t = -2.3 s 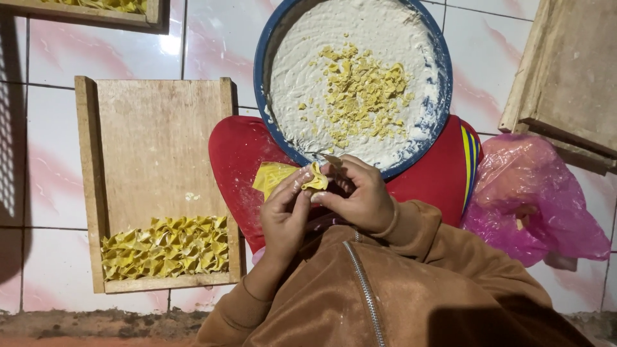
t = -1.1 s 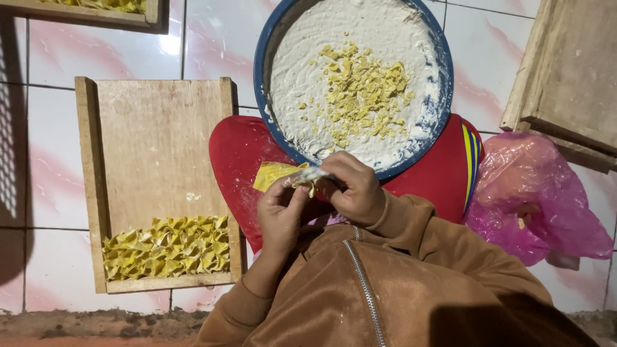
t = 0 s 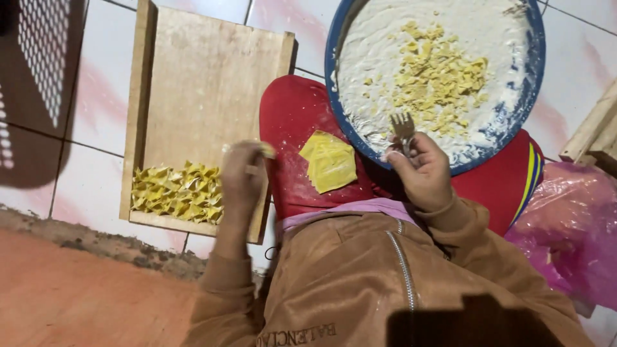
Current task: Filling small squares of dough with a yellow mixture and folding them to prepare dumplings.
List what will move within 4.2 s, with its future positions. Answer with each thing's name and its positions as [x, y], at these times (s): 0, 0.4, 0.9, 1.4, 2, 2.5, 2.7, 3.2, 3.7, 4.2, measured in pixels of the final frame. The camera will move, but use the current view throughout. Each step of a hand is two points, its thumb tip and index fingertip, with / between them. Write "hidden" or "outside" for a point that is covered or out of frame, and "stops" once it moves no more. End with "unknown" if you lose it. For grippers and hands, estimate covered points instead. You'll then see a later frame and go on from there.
metal fork: [406, 140] [407, 140] [408, 142] [397, 155] [391, 146] [373, 146] [363, 144] [358, 143] [355, 150] [385, 138]
folded yellow dumpling: [264, 150] [177, 166] hidden hidden hidden hidden hidden hidden hidden hidden
yellow dumpling wrapper: [333, 166] [333, 166] [333, 166] [333, 166] [330, 163] [339, 160] [339, 157] [297, 137] [323, 145] [292, 137]
left hand: [258, 152]/[264, 148] [177, 162]/[171, 162] [217, 150]/[217, 146] [342, 183]/[343, 179] [317, 165]/[315, 166] [345, 163]/[341, 165] [349, 164]/[346, 165] [288, 141]/[283, 132] [305, 140]/[317, 132] [272, 132]/[288, 120]
right hand: [394, 151]/[397, 139] [392, 151]/[396, 142] [423, 155]/[416, 148] [411, 160]/[405, 166] [401, 151]/[397, 147] [381, 152]/[377, 143] [352, 167]/[363, 146] [368, 154]/[364, 146] [374, 156]/[365, 152] [396, 148]/[393, 144]

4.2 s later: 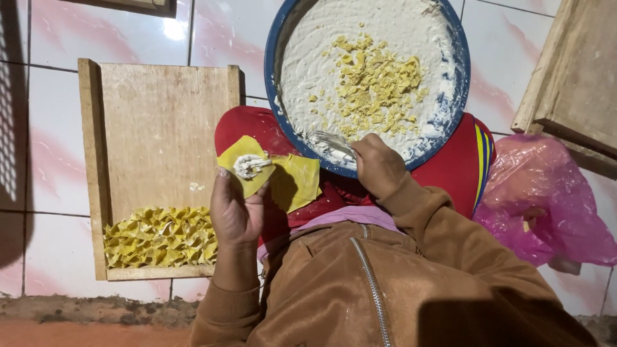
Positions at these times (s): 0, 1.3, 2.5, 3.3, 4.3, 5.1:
metal fork: [342, 146] [320, 188] [334, 167] [357, 148] [347, 143] [340, 141]
yellow dumpling wrapper: [246, 166] [307, 170] [313, 175] [325, 168] [327, 159] [328, 160]
left hand: [223, 166]/[238, 150] [280, 164]/[291, 185] [309, 172]/[314, 160] [317, 167]/[320, 160] [324, 163]/[322, 146] [330, 162]/[320, 153]
right hand: [355, 153]/[352, 150] [328, 176]/[321, 179] [331, 166]/[323, 164] [349, 157]/[345, 153] [340, 158]/[340, 153] [338, 151]/[339, 150]

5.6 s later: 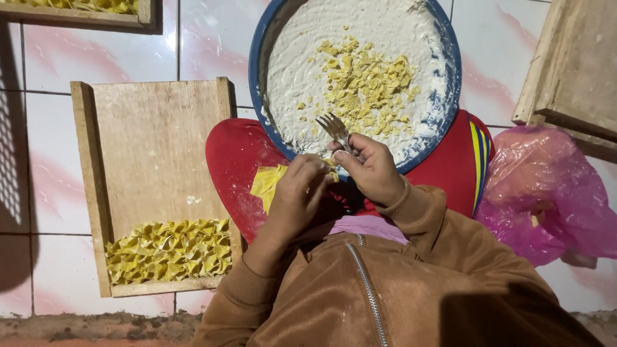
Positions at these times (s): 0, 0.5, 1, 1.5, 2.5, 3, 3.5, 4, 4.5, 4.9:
metal fork: [340, 137] [327, 160] [353, 143] [349, 139] [340, 152] [342, 161] [319, 164] [308, 164] [335, 172] [317, 187]
yellow dumpling wrapper: [328, 171] [296, 157] [224, 177] [129, 231] hidden hidden hidden hidden hidden hidden
yellow dumpling wrapper: hidden hidden [288, 190] [288, 190] [288, 190] [284, 190] [295, 167] [269, 162] [278, 165] [304, 175]
left hand: [332, 175]/[330, 171] [289, 155]/[283, 152] [221, 175]/[214, 174] [130, 228]/[124, 230] [303, 203]/[304, 202] [256, 194]/[264, 188] [275, 165]/[283, 156] [243, 163]/[260, 151] [253, 164]/[265, 159] [291, 165]/[309, 182]
right hand: [334, 147]/[332, 152] [327, 166]/[327, 173] [356, 154]/[342, 150] [353, 152]/[344, 152] [357, 160]/[350, 158] [351, 162]/[347, 161] [334, 171]/[326, 166] [340, 164]/[330, 161] [325, 173]/[320, 160] [319, 172]/[310, 172]

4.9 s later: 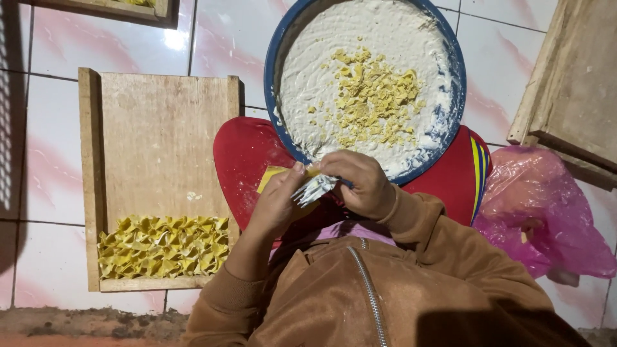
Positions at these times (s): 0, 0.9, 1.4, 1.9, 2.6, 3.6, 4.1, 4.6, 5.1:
metal fork: [323, 186] [329, 194] [350, 160] [342, 160] [328, 173] [337, 158] [354, 147] [362, 146] [365, 153]
yellow dumpling wrapper: [310, 173] [312, 180] [326, 185] [327, 179] [314, 187] [316, 184] [114, 221] [117, 228] hidden
left hand: [299, 162]/[315, 181] [316, 184]/[313, 173] [316, 188]/[316, 178] [324, 186]/[319, 174] [312, 187]/[303, 175] [316, 196]/[315, 183] [122, 222]/[119, 222] [111, 228]/[117, 235] [309, 206]/[308, 205]
right hand: [326, 171]/[317, 171] [327, 180]/[322, 182] [344, 173]/[349, 185] [326, 193]/[333, 171] [327, 183]/[325, 165] [329, 175]/[327, 169] [343, 163]/[341, 153] [353, 163]/[352, 155] [378, 165]/[371, 157]

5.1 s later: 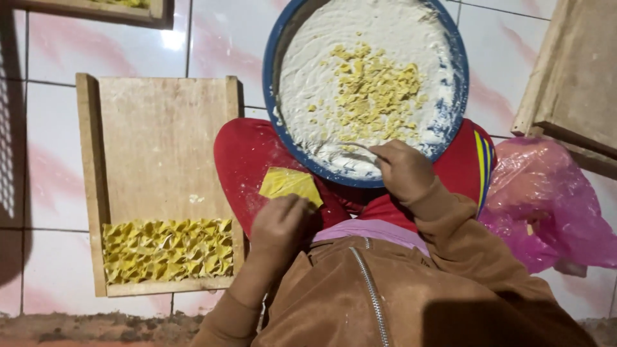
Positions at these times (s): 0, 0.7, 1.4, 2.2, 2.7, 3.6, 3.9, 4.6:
metal fork: [364, 147] [342, 150] [335, 160] [334, 150] [336, 154] [339, 147] [329, 157] [334, 164]
yellow dumpling wrapper: [292, 187] [292, 187] [287, 186] [272, 153] [308, 146] [296, 157] [296, 155] [317, 153]
left hand: [309, 203]/[308, 203] [308, 205]/[309, 201] [292, 200]/[292, 201] [256, 152]/[262, 149] [288, 135]/[301, 125] [272, 139]/[288, 151] [275, 139]/[295, 134] [300, 147]/[318, 172]
right hand: [378, 159]/[370, 151] [364, 159]/[356, 161] [345, 161]/[338, 155] [343, 155]/[335, 148] [354, 158]/[347, 153] [364, 146]/[356, 143] [351, 156]/[344, 153] [335, 157]/[332, 154]

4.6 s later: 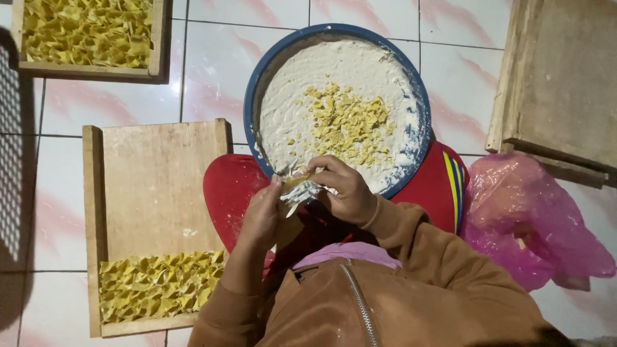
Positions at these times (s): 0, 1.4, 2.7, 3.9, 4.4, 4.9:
metal fork: [308, 190] [318, 197] [322, 184] [322, 172] [325, 168] [325, 168]
yellow dumpling wrapper: [294, 181] [295, 194] [297, 194] [301, 200] [236, 215] [218, 242]
left hand: [277, 177]/[297, 199] [298, 200]/[298, 191] [291, 200]/[284, 184] [303, 215]/[303, 195] [238, 220]/[237, 216] [223, 242]/[219, 245]

